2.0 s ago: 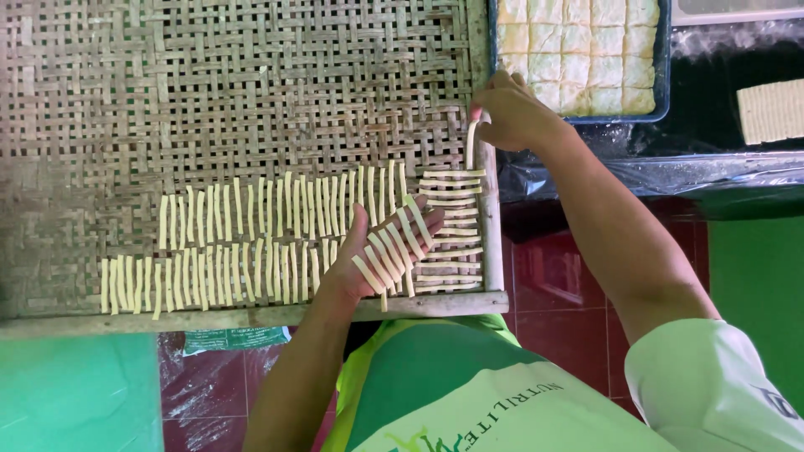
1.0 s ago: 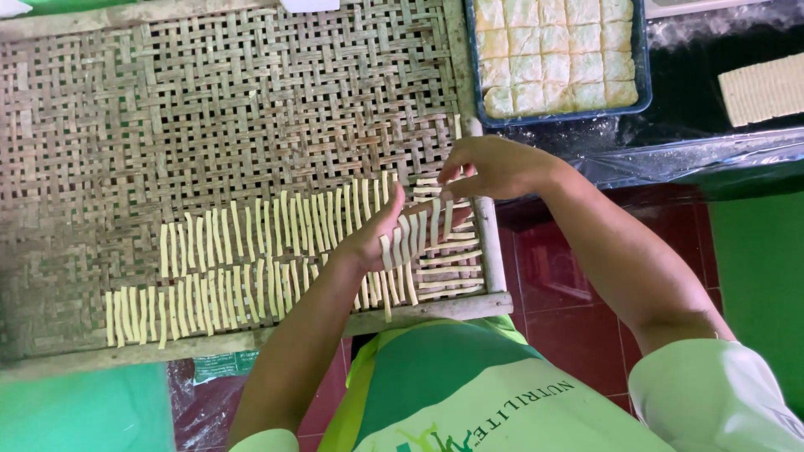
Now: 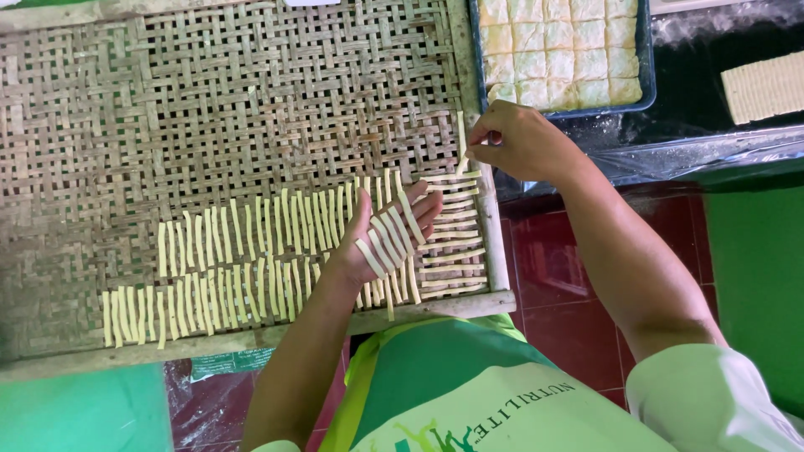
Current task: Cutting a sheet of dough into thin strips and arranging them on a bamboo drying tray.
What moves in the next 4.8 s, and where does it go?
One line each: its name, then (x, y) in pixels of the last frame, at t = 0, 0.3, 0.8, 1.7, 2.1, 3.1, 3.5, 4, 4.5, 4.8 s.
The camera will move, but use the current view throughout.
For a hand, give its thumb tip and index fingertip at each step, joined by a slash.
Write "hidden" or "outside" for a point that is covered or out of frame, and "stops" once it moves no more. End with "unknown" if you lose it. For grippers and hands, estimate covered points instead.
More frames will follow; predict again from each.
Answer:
thin pale dough strip: (462, 164) (452, 155) (449, 146) (431, 143) stops
thin pale dough strip: (411, 217) (414, 227) (416, 226) (445, 188) (451, 169) (436, 146) (436, 136) (422, 136) stops
thin pale dough strip: (401, 230) (405, 238) (408, 239) (401, 209) (389, 226) (394, 233) (393, 237) (421, 223) (457, 184) (441, 155)
thin pale dough strip: (393, 235) (398, 245) (404, 244) (396, 215) (386, 232) (392, 243) (392, 244) (418, 227) (387, 201) (370, 212)
thin pale dough strip: (386, 241) (390, 250) (397, 250) (391, 222) (381, 238) (385, 249) (386, 250) (411, 233) (382, 208) (367, 220)
thin pale dough strip: (381, 250) (384, 259) (389, 259) (387, 231) (376, 247) (380, 258) (380, 259) (405, 241) (378, 217) (363, 229)
thin pale dough strip: (371, 257) (374, 266) (380, 266) (380, 240) (367, 256) (370, 266) (371, 269) (394, 248) (371, 228) (356, 239)
left hand: (357, 188)/(423, 186) (360, 192)/(430, 192) (372, 193)/(438, 195) (356, 169)/(418, 158) (344, 189)/(410, 177) (352, 196)/(422, 192) (354, 197)/(423, 195) (387, 181)/(446, 192) (338, 161)/(405, 145) (318, 176)/(384, 155)
right hand: (472, 154)/(471, 143) (460, 130)/(462, 125) (470, 123)/(449, 115) (465, 183)/(463, 172) (467, 157)/(467, 146) (444, 126)/(446, 119) (453, 111)/(441, 103) (427, 213)/(414, 196) (448, 194)/(448, 185) (452, 155)/(454, 147)

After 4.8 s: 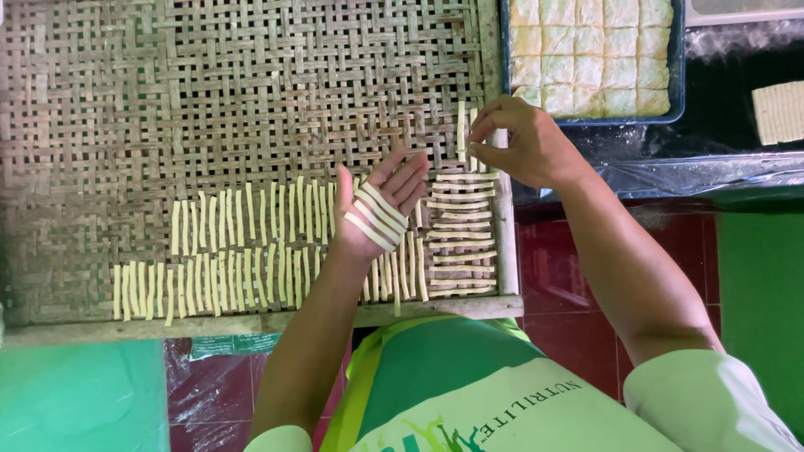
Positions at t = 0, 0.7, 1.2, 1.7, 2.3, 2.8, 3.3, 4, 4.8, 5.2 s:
thin pale dough strip: (467, 151) (449, 147) (435, 138) stops
thin pale dough strip: (384, 205) (390, 228) (396, 225) (416, 227) (433, 152) (430, 143) (418, 136) stops
thin pale dough strip: (381, 212) (390, 238) (400, 233) (415, 217) (374, 211) (377, 229) (395, 228) (412, 220) (432, 151) (434, 136)
thin pale dough strip: (376, 221) (388, 249) (399, 241) (411, 225) (374, 221) (378, 240) (396, 236) (399, 216) (368, 232) (378, 239)
thin pale dough strip: (368, 231) (379, 258) (389, 249) (401, 233) (368, 231) (371, 250) (388, 244) (392, 225) (363, 243) (370, 250)
left hand: (335, 165)/(402, 148) (358, 187)/(430, 186) (375, 180)/(446, 184) (382, 165)/(453, 167) (329, 164)/(397, 144) (340, 183)/(410, 172) (368, 173)/(444, 175) (368, 154)/(442, 150) (328, 177)/(392, 165) (342, 180)/(414, 177)
right hand: (472, 152)/(474, 144) (456, 124)/(456, 116) (434, 166)/(427, 157) (436, 214)/(431, 203) (463, 146)/(466, 141) (444, 117)/(450, 111) (452, 126)/(442, 114) (433, 208)/(431, 196) (442, 133)/(445, 122) (451, 110)/(439, 103)

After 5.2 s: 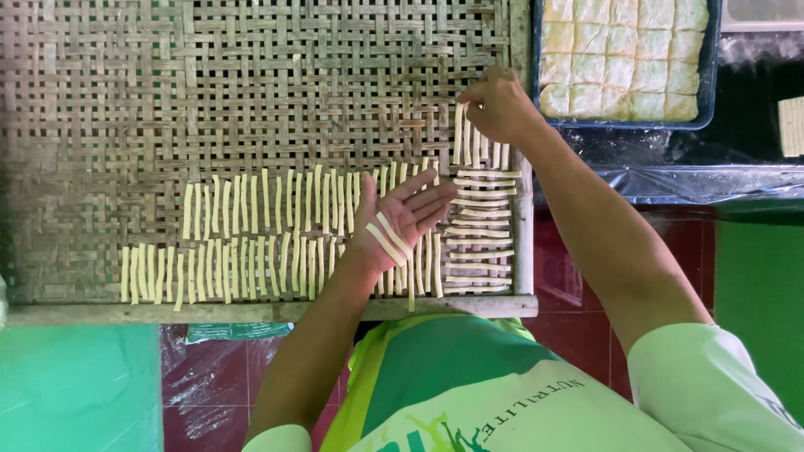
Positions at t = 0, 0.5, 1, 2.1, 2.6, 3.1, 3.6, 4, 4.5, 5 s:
thin pale dough strip: (394, 235) (426, 225) (438, 231) (449, 147) (449, 135) (456, 129) stops
thin pale dough strip: (386, 245) (416, 232) (421, 227) (372, 240) (389, 240) (419, 230) (435, 215) (450, 134) (444, 142) (442, 133)
left hand: (362, 172)/(434, 174) (401, 162)/(465, 182) (404, 156)/(474, 169) (345, 172)/(407, 166) (369, 170)/(435, 173) (402, 158)/(439, 172) (380, 140)/(441, 139) (337, 163)/(375, 153) (334, 187)/(378, 181) (335, 195)/(379, 188)
right hand: (474, 107)/(461, 99) (436, 213)/(421, 187) (444, 222)/(441, 214) (450, 120)/(460, 113) (466, 107)/(461, 98) (420, 221)/(410, 201) (448, 218)/(451, 209) (457, 137)/(462, 131) (448, 121)/(456, 114) (445, 104)/(450, 96)

